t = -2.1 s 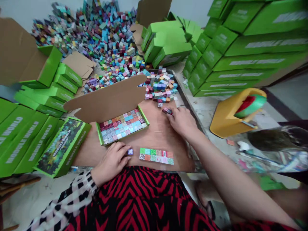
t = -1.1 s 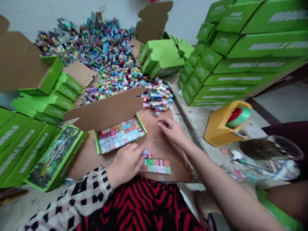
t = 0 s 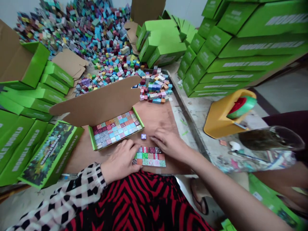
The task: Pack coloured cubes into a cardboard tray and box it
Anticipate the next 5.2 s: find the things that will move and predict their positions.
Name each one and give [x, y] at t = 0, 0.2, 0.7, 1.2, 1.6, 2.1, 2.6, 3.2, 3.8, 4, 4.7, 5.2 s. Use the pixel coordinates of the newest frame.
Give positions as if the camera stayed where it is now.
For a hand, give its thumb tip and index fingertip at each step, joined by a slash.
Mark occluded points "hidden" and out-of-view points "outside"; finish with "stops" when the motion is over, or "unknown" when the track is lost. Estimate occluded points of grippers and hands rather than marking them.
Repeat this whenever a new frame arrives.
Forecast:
long slab of coloured cubes: [150, 158] [150, 158] [152, 158] [150, 156] [149, 157] [112, 129] [100, 128] [102, 127] stops
purple cube: [143, 137] [142, 136] [163, 151] hidden hidden hidden hidden hidden hidden hidden hidden hidden
small slab of coloured cubes: hidden hidden hidden hidden hidden hidden hidden hidden [152, 119] [148, 135] [145, 143] [142, 150]
left hand: [140, 166]/[141, 148] [141, 167]/[142, 146] [144, 165]/[145, 145] [140, 164]/[144, 146] [136, 164]/[145, 146] [103, 136]/[108, 125] [97, 145]/[97, 134] [137, 155]/[141, 150] [136, 165]/[139, 161] [134, 159]/[139, 154] [134, 154]/[141, 145] [134, 156]/[137, 147]
right hand: [150, 139]/[147, 140] [143, 137]/[144, 137] [161, 148]/[161, 150] [158, 165]/[152, 144] [157, 163]/[149, 146] [121, 133]/[111, 121] [112, 129]/[104, 126] [147, 100]/[151, 92] [149, 125]/[148, 113] [151, 136]/[150, 123] [151, 138]/[151, 135] [146, 148]/[144, 148]

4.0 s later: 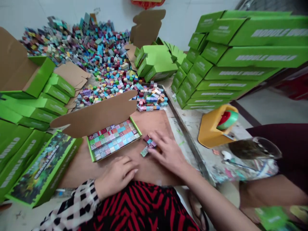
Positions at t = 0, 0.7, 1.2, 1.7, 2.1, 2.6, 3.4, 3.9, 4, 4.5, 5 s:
small slab of coloured cubes: [148, 145] [145, 153] [142, 161] [144, 164] [144, 164] [144, 165] [143, 165] [142, 164] [142, 163] [143, 165] [142, 166]
left hand: [135, 170]/[140, 165] [135, 165]/[141, 155] [135, 168]/[138, 157] [139, 170]/[142, 155] [139, 172]/[143, 156] [142, 172]/[143, 158] [140, 176]/[141, 156] [140, 175]/[139, 150] [140, 174]/[139, 150] [140, 176]/[139, 152] [140, 177]/[141, 157]
right hand: [151, 147]/[150, 133] [151, 149]/[151, 145] [146, 159]/[144, 158] [150, 178]/[146, 152] [149, 172]/[146, 151] [155, 111]/[154, 104] [150, 111]/[150, 108] [146, 150]/[142, 147] [144, 152]/[140, 149] [147, 154]/[143, 149] [147, 176]/[140, 159]

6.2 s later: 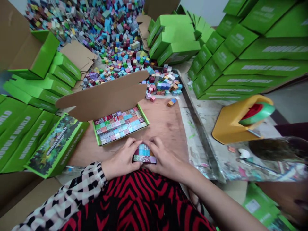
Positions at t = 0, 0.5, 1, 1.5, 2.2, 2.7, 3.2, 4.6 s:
left hand: [139, 162]/[145, 142] [139, 164]/[141, 140] [135, 161]/[142, 141] [135, 161]/[143, 141] [134, 154]/[141, 138] [134, 150]/[140, 136] [140, 149]/[140, 136] [135, 148]/[138, 143]
right hand: [146, 165]/[141, 144] [154, 164]/[147, 140] [145, 163]/[140, 146] [144, 162]/[142, 147] [156, 160]/[154, 140] [154, 164]/[146, 145] [149, 164]/[141, 139] [152, 162]/[150, 136]

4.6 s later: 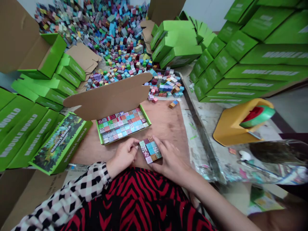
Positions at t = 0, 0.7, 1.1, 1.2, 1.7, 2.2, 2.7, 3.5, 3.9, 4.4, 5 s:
small slab of coloured cubes: [150, 150] [150, 150] [151, 150] [151, 150] [150, 150] [159, 159] [157, 164] [158, 154] [154, 151] stops
left hand: [137, 147]/[140, 143] [143, 156]/[148, 136] [145, 156]/[149, 141] [145, 157]/[150, 138] [143, 156]/[150, 140] [158, 146]/[152, 151] [157, 138]/[147, 160] [157, 157]/[153, 146] [150, 161]/[152, 139] [138, 161]/[139, 162] [124, 158]/[128, 152]
right hand: [154, 162]/[152, 136] [152, 158]/[151, 140] [153, 158]/[151, 145] [153, 158]/[151, 144] [152, 157]/[149, 143] [159, 158]/[153, 158] [158, 155]/[149, 160] [158, 164]/[152, 151] [157, 157]/[152, 140] [157, 160]/[152, 139] [159, 160]/[155, 140]

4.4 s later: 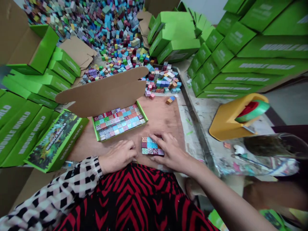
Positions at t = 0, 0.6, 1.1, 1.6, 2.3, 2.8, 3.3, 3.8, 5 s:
small slab of coloured cubes: [152, 146] [152, 147] [150, 143] [131, 109] [129, 108] stops
left hand: [135, 157]/[135, 158] [121, 154]/[124, 148] [141, 150]/[146, 136] [129, 118]/[128, 104] [127, 117]/[124, 106] [126, 116]/[124, 109] stops
right hand: [154, 156]/[148, 135] [155, 155]/[152, 136] [154, 148]/[148, 134] [138, 112]/[134, 104] [137, 113]/[130, 102] [135, 107]/[133, 106] [135, 109]/[132, 103] [138, 106]/[137, 98] [150, 94]/[154, 84]

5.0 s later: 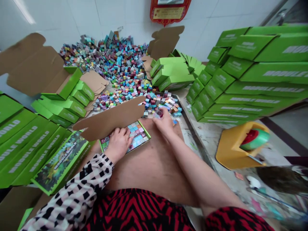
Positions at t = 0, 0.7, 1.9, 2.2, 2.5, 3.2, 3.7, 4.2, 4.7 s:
blue and pink cube cluster: hidden [159, 163] [160, 169] [160, 169] [157, 170] [159, 170] [161, 169] [158, 166] [157, 164]
maroon patterned cube pair: hidden [153, 155] [165, 151] [167, 145] stops
left hand: [132, 137]/[129, 131] [141, 165]/[144, 160] [153, 169]/[154, 156] [152, 168]/[154, 156] [148, 169]/[151, 158] [149, 173]/[150, 161] [144, 173]/[147, 159] [147, 173]/[147, 163] [145, 173]/[147, 162]
right hand: [154, 118]/[157, 109] [153, 162]/[152, 151] [167, 154]/[165, 150] [167, 157]/[168, 149] [158, 173]/[153, 165] [160, 169]/[157, 164] [162, 178]/[157, 164] [159, 173]/[156, 159] [172, 163]/[168, 155]

